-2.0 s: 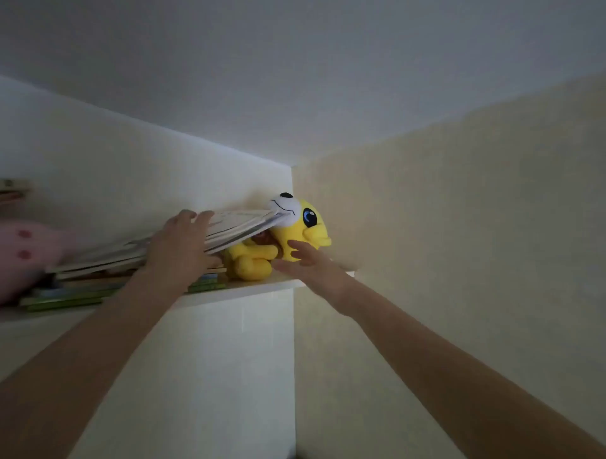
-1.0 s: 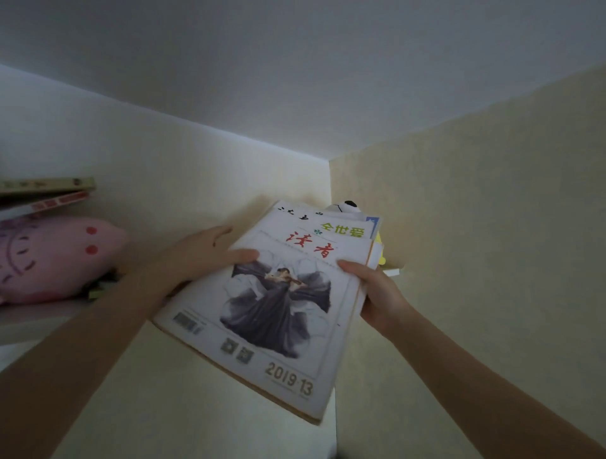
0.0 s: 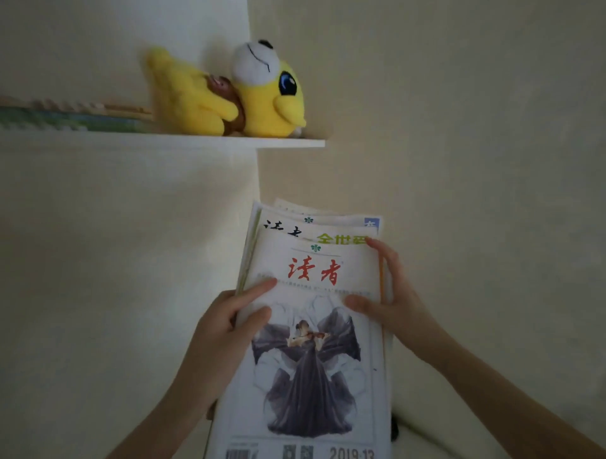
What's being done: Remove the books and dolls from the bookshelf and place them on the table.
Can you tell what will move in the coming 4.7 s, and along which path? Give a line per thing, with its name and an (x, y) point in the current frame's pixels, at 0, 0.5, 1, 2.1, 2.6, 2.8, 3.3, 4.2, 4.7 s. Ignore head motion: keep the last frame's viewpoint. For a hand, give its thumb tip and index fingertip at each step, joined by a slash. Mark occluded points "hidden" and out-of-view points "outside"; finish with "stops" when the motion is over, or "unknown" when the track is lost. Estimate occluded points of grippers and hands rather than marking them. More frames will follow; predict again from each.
stack of white magazines: (305, 345) outside outside hidden hidden hidden hidden outside outside
stack of green children's storybooks: (71, 118) (71, 118) (71, 118) (71, 118) (56, 125) (58, 115) (59, 53) (283, 290) outside
left hand: (269, 310)/(279, 281) outside/(311, 441) outside outside (9, 117)/(7, 92) (8, 105)/(30, 63) outside/(40, 9) (266, 302)/(189, 192) outside
right hand: (344, 302)/(366, 240) outside/(364, 410) outside/(346, 451) outside/(41, 44) outside/(36, 57) (20, 88)/(51, 64) (21, 94)/outside (332, 283)/(350, 225) outside/(295, 449)

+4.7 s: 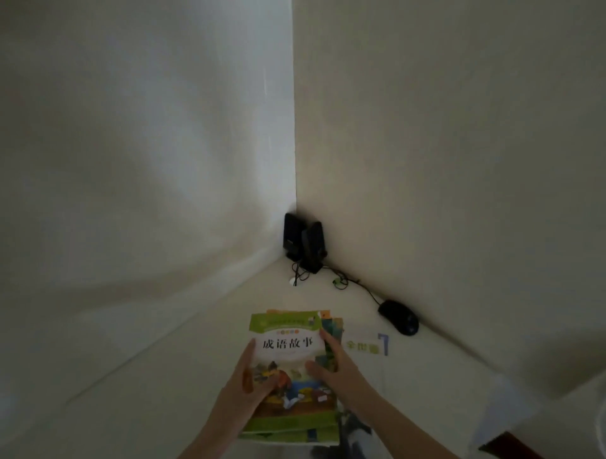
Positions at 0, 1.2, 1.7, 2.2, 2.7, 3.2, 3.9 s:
stack of green children's storybooks: (292, 377) (222, 390) stops
left hand: (282, 370)/(254, 334) (25, 166)/(36, 139) unknown
right hand: (303, 362)/(319, 328) (77, 192)/(110, 137) unknown

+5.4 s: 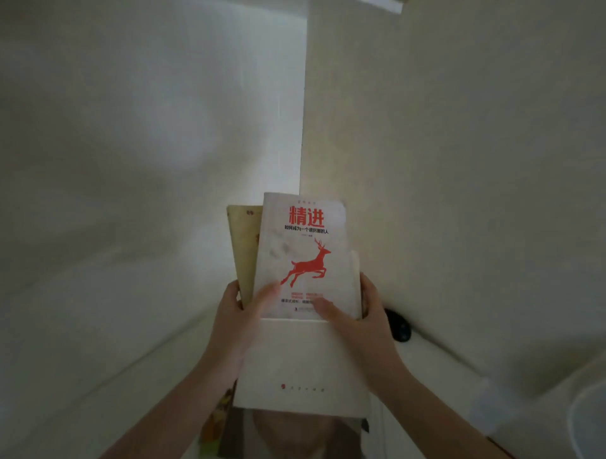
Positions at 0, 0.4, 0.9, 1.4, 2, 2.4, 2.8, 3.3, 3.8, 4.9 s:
stack of books with red deer cover: (301, 312) (300, 410) (298, 410) (273, 390) stops
left hand: (278, 281)/(263, 278) (284, 403)/(261, 384) (277, 405)/(256, 380) (231, 287)/(228, 270) unknown
right hand: (314, 300)/(343, 268) (305, 408)/(335, 377) (303, 405)/(337, 365) (229, 299)/(259, 248) unknown

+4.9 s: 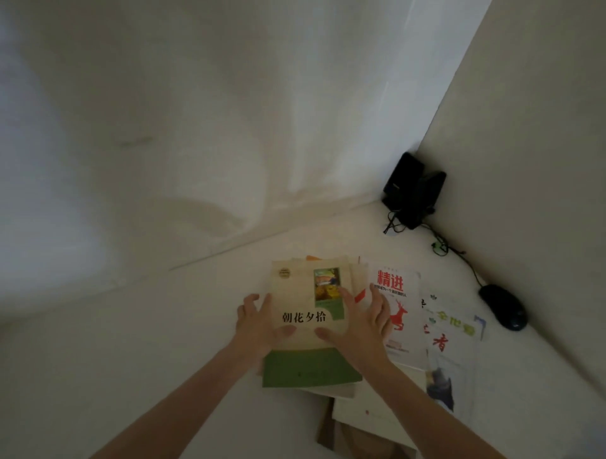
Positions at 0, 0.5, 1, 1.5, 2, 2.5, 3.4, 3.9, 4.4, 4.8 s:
cream and green illustrated book with white textbook: (311, 322) (280, 377) stops
left hand: (296, 321)/(268, 289) outside unknown
right hand: (311, 324)/(338, 280) outside unknown

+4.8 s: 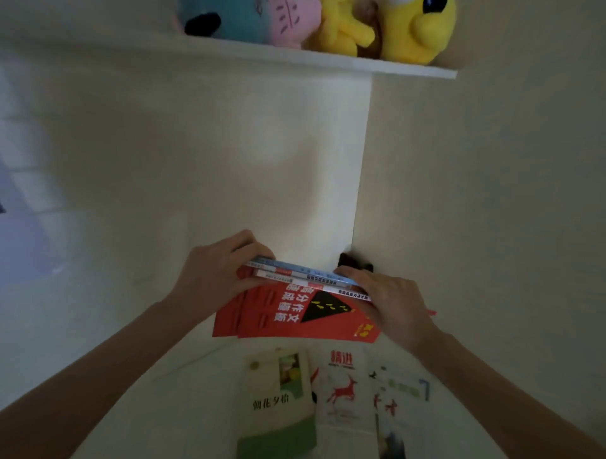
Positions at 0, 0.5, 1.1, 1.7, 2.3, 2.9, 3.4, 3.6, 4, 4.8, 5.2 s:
bunch of red and blue workbooks: (303, 298) (293, 386) (277, 391) stops
stack of books with orange and black cover: outside outside outside outside outside outside (92, 355) (117, 341) (123, 367) (145, 415) (145, 415)
left hand: (280, 277)/(271, 264) (247, 428)/(258, 402) (252, 379)/(246, 389) unknown
right hand: (338, 292)/(336, 270) outside/(304, 422) (270, 366)/(273, 358) unknown

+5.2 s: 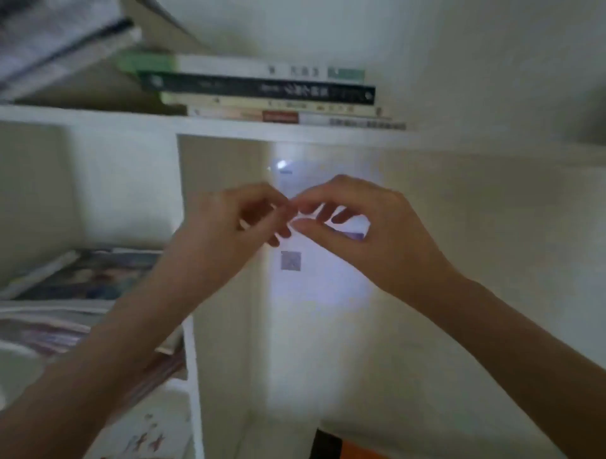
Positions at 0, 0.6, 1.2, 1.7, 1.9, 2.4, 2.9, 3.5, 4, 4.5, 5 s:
thick stack of books with cream and green cover: (265, 92) (269, 119) (290, 114) (358, 127) (363, 123) (500, 172) outside outside outside hidden hidden
stack of white books and magazine: (62, 47) (62, 47) (62, 47) (62, 47) (62, 47) (62, 47) (62, 47) (62, 47) (62, 47) (62, 47) (61, 76)
left hand: (290, 212)/(296, 219) (253, 129)/(239, 52) (245, 86)/(236, 68) (361, 174)/(358, 62) (336, 142)/(358, 63) (537, 237)/(586, 117) outside outside (394, 451)/(395, 447) (224, 142)/(225, 157) (83, 111)/(77, 55)
right hand: (294, 219)/(289, 209) (268, 141)/(259, 50) (299, 98)/(279, 57) (422, 174)/(438, 63) (439, 173)/(444, 72) outside outside outside (424, 448)/(422, 423) (212, 142)/(205, 134) (113, 120)/(104, 46)

